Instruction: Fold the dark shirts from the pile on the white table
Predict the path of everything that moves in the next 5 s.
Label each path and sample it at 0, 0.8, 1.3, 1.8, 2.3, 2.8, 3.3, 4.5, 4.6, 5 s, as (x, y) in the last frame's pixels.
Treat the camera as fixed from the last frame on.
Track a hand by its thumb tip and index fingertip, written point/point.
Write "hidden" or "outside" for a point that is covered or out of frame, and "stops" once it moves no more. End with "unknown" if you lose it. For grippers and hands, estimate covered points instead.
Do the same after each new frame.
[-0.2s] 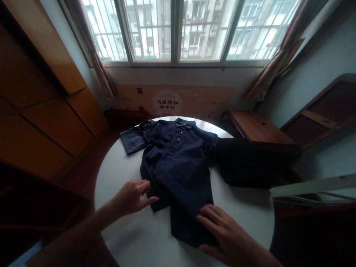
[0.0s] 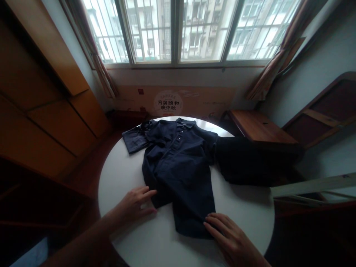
navy button-up shirt: (179, 165) (181, 181) (179, 176) (182, 175) (181, 174) (181, 174) hidden (182, 175) stops
right hand: (216, 236)/(199, 225) (246, 192)/(234, 189) (209, 137)/(210, 135) (211, 131)/(213, 123) (229, 125)/(225, 118) (187, 251)/(191, 230) unknown

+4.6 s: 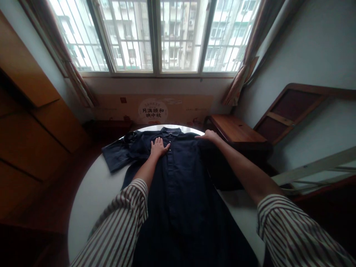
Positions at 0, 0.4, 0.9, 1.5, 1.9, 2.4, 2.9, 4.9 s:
navy button-up shirt: (172, 187) (173, 186) (167, 190) (170, 198) (169, 204) (170, 195) (169, 194) (171, 189)
left hand: (169, 143)/(162, 139) (169, 143)/(162, 139) (162, 159)/(164, 157) (111, 237)/(110, 219) (115, 179)/(115, 180) (130, 152)/(126, 153) (121, 143)/(114, 143) (156, 157)/(156, 150)
right hand: (196, 138)/(205, 134) (208, 131)/(209, 130) (220, 215)/(223, 206) (243, 244)/(249, 254) (204, 218)/(205, 219) (120, 233)/(127, 222) outside/(111, 238) (192, 134)/(195, 129)

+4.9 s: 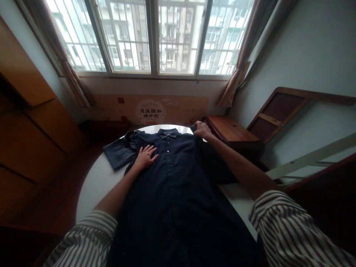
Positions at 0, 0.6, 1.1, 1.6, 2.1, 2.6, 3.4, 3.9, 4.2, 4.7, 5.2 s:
navy button-up shirt: (171, 185) (170, 184) (170, 184) (168, 184) (168, 184) (168, 184) (168, 184) (167, 186) (162, 194) (164, 198) (167, 194)
left hand: (157, 155)/(157, 149) (158, 155)/(157, 149) (157, 154)/(157, 150) (140, 136)/(139, 135) (147, 153)/(148, 149) outside/(123, 248) outside/(103, 256) outside/(97, 256) unknown
right hand: (191, 133)/(194, 128) (192, 135)/(195, 135) (190, 132)/(192, 130) (181, 133)/(183, 131) (186, 157)/(183, 155) (212, 254)/(209, 222) outside/(212, 245) (255, 253)/(235, 245) outside (196, 159)/(198, 152) (198, 156)/(195, 154)

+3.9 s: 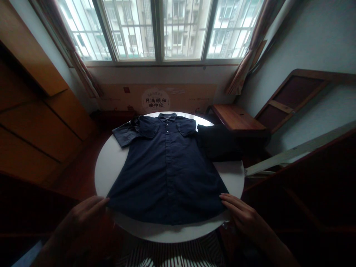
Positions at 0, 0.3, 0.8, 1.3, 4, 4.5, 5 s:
navy button-up shirt: (167, 163) (163, 169) (163, 170) (167, 168) hidden hidden (165, 154)
right hand: (234, 210)/(218, 203) (234, 224)/(220, 223) (193, 141)/(196, 135) (196, 138)/(194, 137) unknown

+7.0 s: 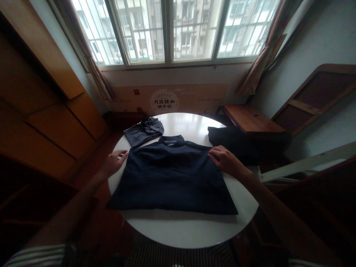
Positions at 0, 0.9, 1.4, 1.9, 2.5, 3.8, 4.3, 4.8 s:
navy button-up shirt: (173, 177) (173, 174) (173, 175) (173, 175) (172, 175) (197, 173) stops
left hand: (129, 154)/(128, 155) (148, 148)/(150, 143) (158, 155)/(160, 148) (131, 154)/(128, 147) (137, 160)/(138, 156) (180, 140)/(174, 142) (183, 151)/(179, 147) (176, 203)/(180, 198)
right hand: (209, 156)/(207, 157) (196, 147)/(194, 144) (187, 153)/(190, 145) (187, 159)/(187, 149) (177, 176)/(173, 166) (215, 174)/(221, 153) (219, 191)/(222, 169) (206, 161)/(205, 158)

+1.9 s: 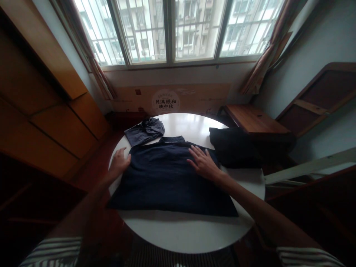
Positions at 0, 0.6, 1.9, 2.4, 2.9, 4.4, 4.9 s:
navy button-up shirt: (172, 177) (172, 176) (197, 175) (197, 176) (197, 176) (189, 165) (182, 159)
left hand: (131, 154)/(128, 148) (136, 160)/(138, 156) (180, 140)/(174, 142) (183, 152)/(179, 148) (175, 206)/(179, 200) (175, 131)/(173, 128) (177, 194)/(181, 177)
right hand: (188, 160)/(187, 150) (177, 178)/(172, 167) (215, 176)/(222, 154) (220, 194)/(223, 171) (207, 163)/(206, 159) (179, 197)/(171, 189) (201, 190)/(197, 181)

